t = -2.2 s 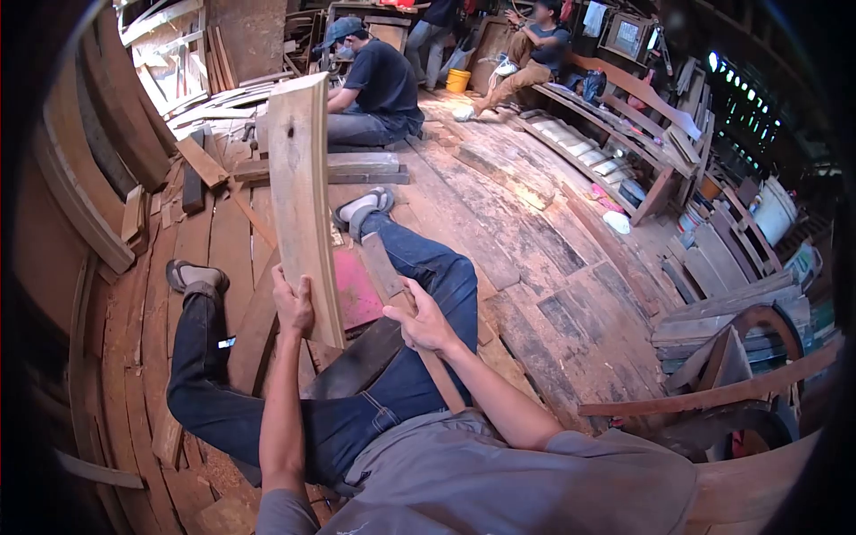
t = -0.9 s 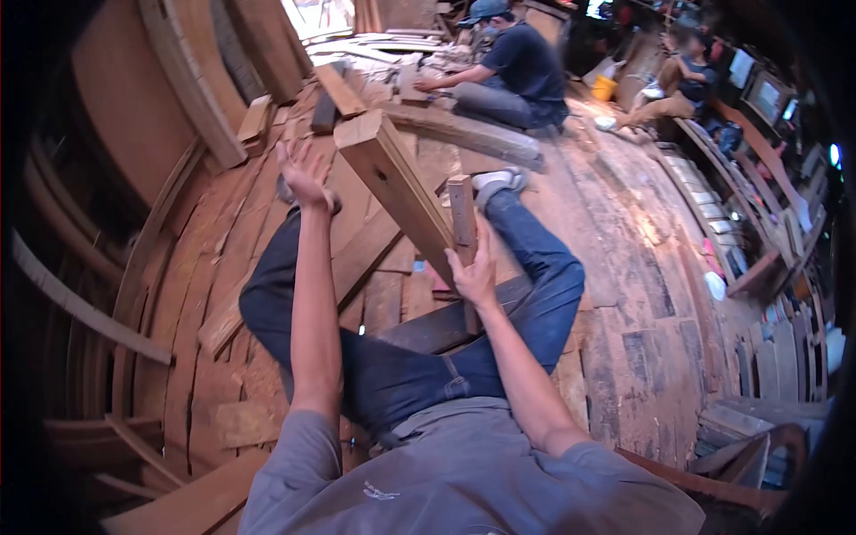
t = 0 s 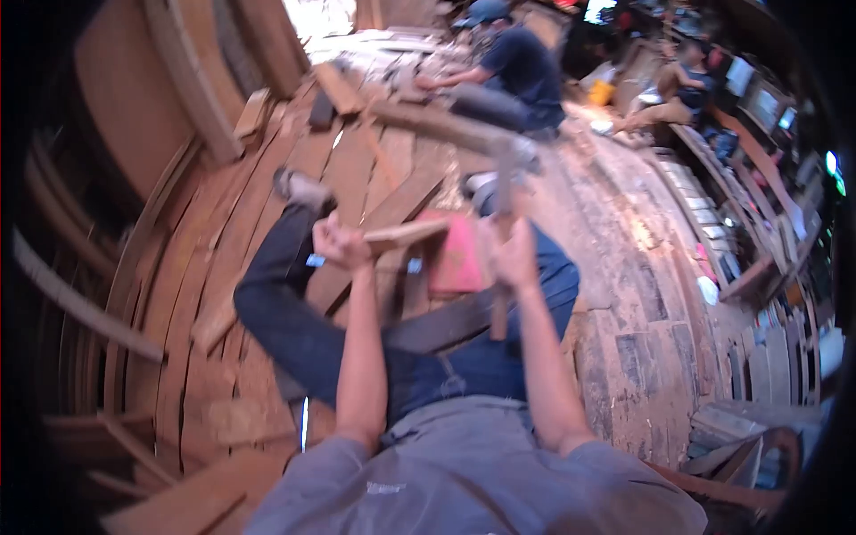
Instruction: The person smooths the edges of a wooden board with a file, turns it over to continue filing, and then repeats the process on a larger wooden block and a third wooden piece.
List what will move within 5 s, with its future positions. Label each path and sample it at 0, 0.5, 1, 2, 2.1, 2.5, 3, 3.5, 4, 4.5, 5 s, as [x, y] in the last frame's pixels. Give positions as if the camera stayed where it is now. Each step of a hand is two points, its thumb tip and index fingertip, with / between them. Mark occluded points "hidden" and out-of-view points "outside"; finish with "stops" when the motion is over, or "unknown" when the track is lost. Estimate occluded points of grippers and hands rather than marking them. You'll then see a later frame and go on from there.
light wooden board with a knot hole: [404, 235] [403, 255] [449, 271] [392, 299] [388, 294] [388, 286] [382, 286] [392, 282] [400, 277] [409, 279] [406, 282]
long flat wooden sanding file: [503, 241] [446, 288] [496, 289] [449, 292] [450, 300] [444, 301] [433, 314] [420, 330] [418, 318] [438, 308] [437, 321]
left hand: [335, 215]/[342, 225] [354, 236]/[365, 249] [330, 261]/[336, 258] [385, 325]/[372, 303] [379, 321]/[367, 299] [367, 324]/[359, 307] [358, 320]/[349, 303] [363, 324]/[355, 307] [365, 327]/[360, 307] [380, 335]/[381, 306] [374, 331]/[374, 304]
right hand: [480, 221]/[499, 185] [416, 253]/[423, 266] [466, 269]/[473, 261] [417, 265]/[431, 242] [422, 278]/[427, 243] [422, 294]/[414, 265] [406, 298]/[398, 267] [399, 320]/[389, 285] [403, 315]/[390, 278] [415, 306]/[407, 271] [414, 317]/[413, 270]

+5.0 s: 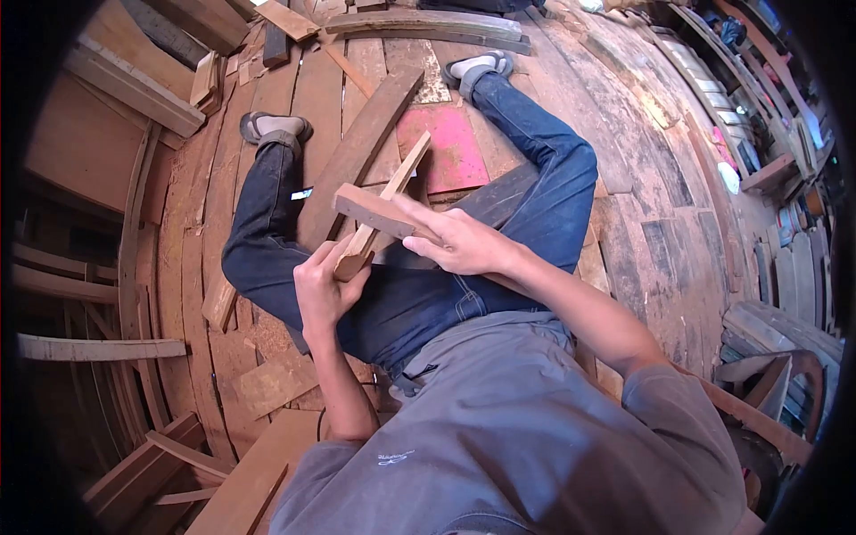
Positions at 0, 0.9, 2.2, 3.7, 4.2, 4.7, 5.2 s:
long flat wooden sanding file: [431, 238] [446, 230] [411, 232] [438, 203] [437, 204] [429, 232] [455, 208]
left hand: [364, 263]/[356, 233] [387, 251]/[370, 228] [358, 262]/[348, 245] [374, 261]/[364, 230] [375, 253]/[364, 231] [375, 259]/[362, 227] [385, 269]/[378, 234]
right hand: [403, 240]/[389, 183] [417, 236]/[439, 225] [420, 239]/[409, 218] [441, 214]/[435, 197] [440, 216]/[432, 198] [440, 236]/[432, 217] [456, 219]/[444, 200]

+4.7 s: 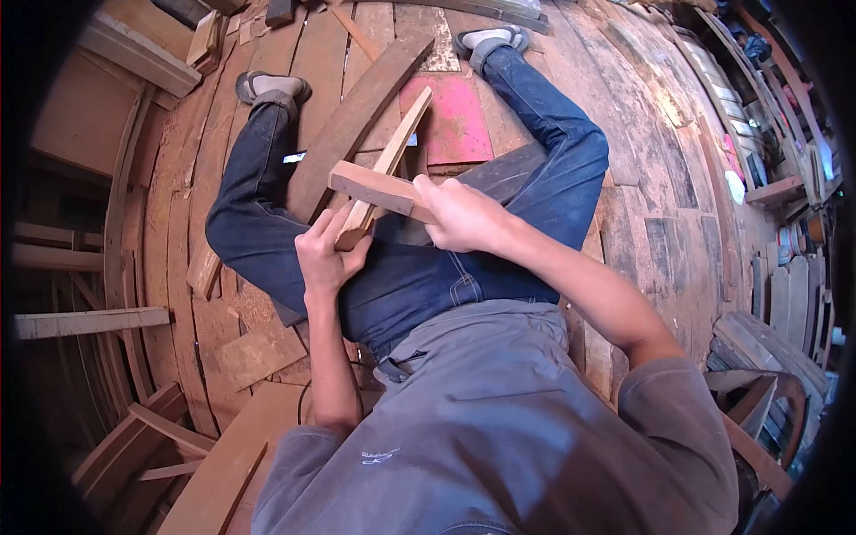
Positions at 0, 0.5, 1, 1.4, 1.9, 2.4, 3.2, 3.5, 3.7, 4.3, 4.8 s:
light wooden board with a knot hole: [385, 163] [396, 168] [402, 185] [395, 182] [355, 162] [358, 169] [360, 177] [355, 181] [357, 182] [371, 176] [374, 180]
long flat wooden sanding file: [428, 207] [457, 183] [490, 166] [488, 163] [512, 173] [573, 204] [534, 205] [432, 239] [463, 199] [450, 193] [486, 180]
left hand: [367, 232]/[355, 197] [377, 244]/[372, 206] [392, 255]/[389, 217] [378, 253]/[374, 215] [314, 213]/[278, 174] [316, 210]/[261, 181] [310, 211]/[313, 202] [295, 213]/[304, 203] [305, 219]/[314, 204] [323, 221]/[338, 203] [341, 215]/[343, 197]
right hand: [439, 212]/[432, 192] [458, 195]/[447, 174] [485, 179]/[473, 163] [484, 174]/[475, 162] [485, 147]/[483, 148] [577, 168]/[553, 179] [518, 200]/[525, 173] [432, 250]/[414, 210] [446, 200]/[430, 168] [442, 202]/[423, 169] [469, 181]/[463, 155]

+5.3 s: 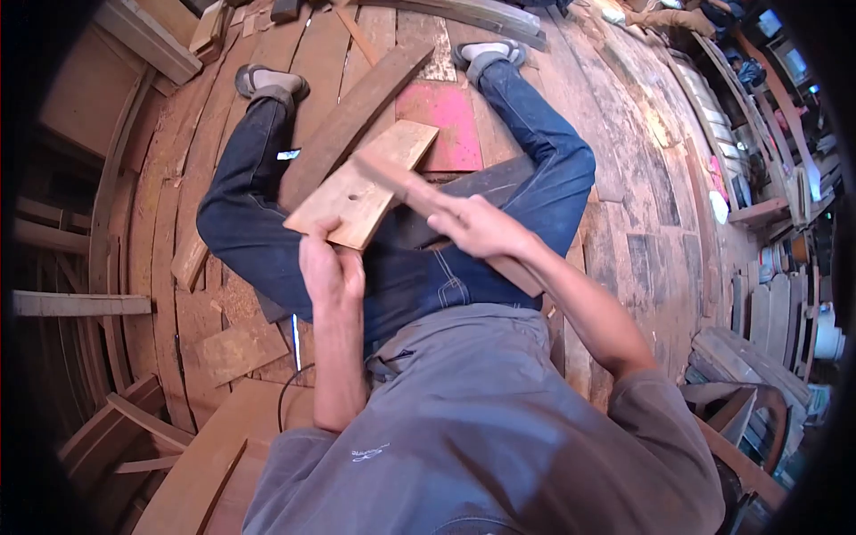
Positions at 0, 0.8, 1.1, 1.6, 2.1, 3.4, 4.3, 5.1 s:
long flat wooden sanding file: [445, 217] [425, 229] [438, 206] [429, 218] [466, 188] [450, 178] [453, 193] [475, 183]
left hand: [334, 217]/[330, 202] [299, 203]/[312, 191] [305, 201]/[319, 188] [301, 204]/[317, 193] [304, 201]/[321, 188] [288, 202]/[311, 188] [269, 201]/[298, 188] [273, 195]/[297, 183]
right hand: [434, 221]/[414, 182] [416, 237]/[394, 195] [427, 211]/[407, 178] [426, 227]/[400, 191] [447, 188]/[433, 159] [429, 178]/[416, 149] [429, 190]/[411, 146] [458, 181]/[451, 150]

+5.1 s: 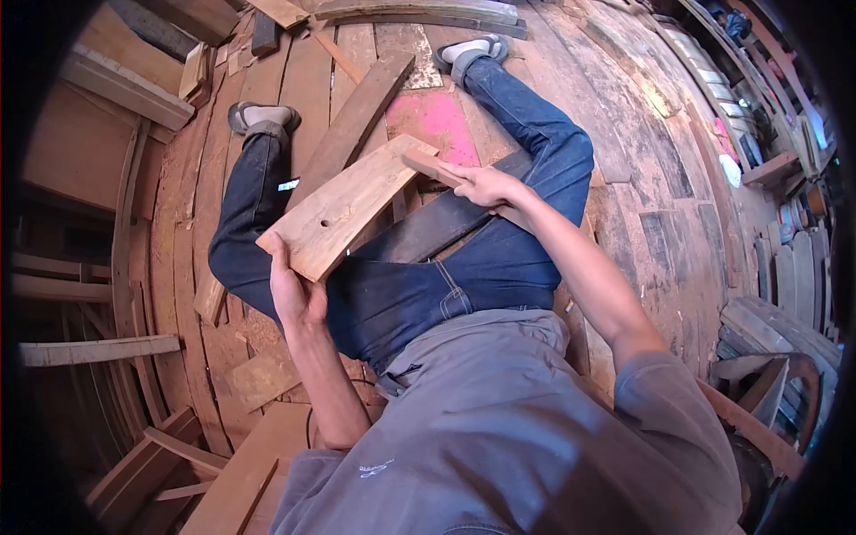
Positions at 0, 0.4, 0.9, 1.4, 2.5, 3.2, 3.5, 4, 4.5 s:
light wooden board with a knot hole: [348, 206] [346, 204] [361, 197] [342, 188] [295, 199] [292, 226] [305, 198] [313, 210] [317, 210]
long flat wooden sanding file: [471, 187] [465, 152] [517, 154] [520, 161] [470, 168] [502, 159] [491, 163] [419, 239] [444, 204]
left hand: [269, 233]/[292, 217] [278, 228]/[288, 220] [308, 223]/[310, 219] [284, 205]/[283, 199] [239, 197]/[230, 208] [227, 255]/[225, 256] [249, 228]/[247, 238] [255, 234]/[246, 224] [264, 245]/[257, 233]
right hand: [453, 189]/[442, 158] [456, 162]/[461, 176] [504, 166]/[508, 170] [508, 178]/[511, 178] [469, 190]/[471, 168] [503, 183]/[504, 163] [488, 184]/[492, 165] [413, 245]/[392, 198] [436, 209]/[424, 180]

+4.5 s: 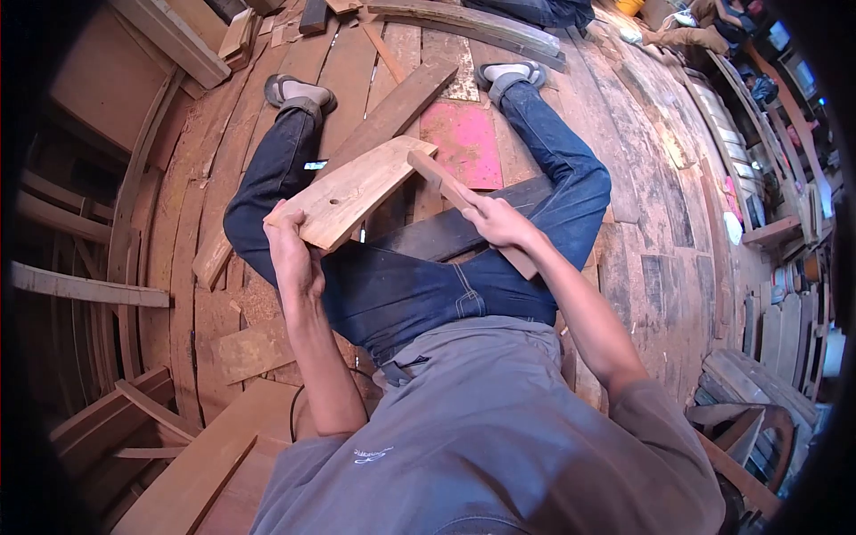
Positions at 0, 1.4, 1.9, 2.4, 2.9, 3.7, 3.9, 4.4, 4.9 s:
long flat wooden sanding file: [472, 210] [449, 228] [456, 223] [448, 210] [459, 200] [444, 225] [445, 212] [449, 232] [448, 230]
left hand: [297, 212]/[288, 199] [326, 217]/[307, 200] [322, 218]/[306, 199] [315, 218]/[300, 201] [319, 219]/[302, 199] [310, 216]/[295, 196] stops
right hand: [465, 214]/[458, 184] [431, 226]/[457, 239] [434, 217]/[458, 228] [425, 204]/[444, 215] [438, 195]/[451, 201] [429, 216]/[441, 228] [426, 204]/[436, 215] [432, 225]/[443, 227] [432, 225]/[432, 227]

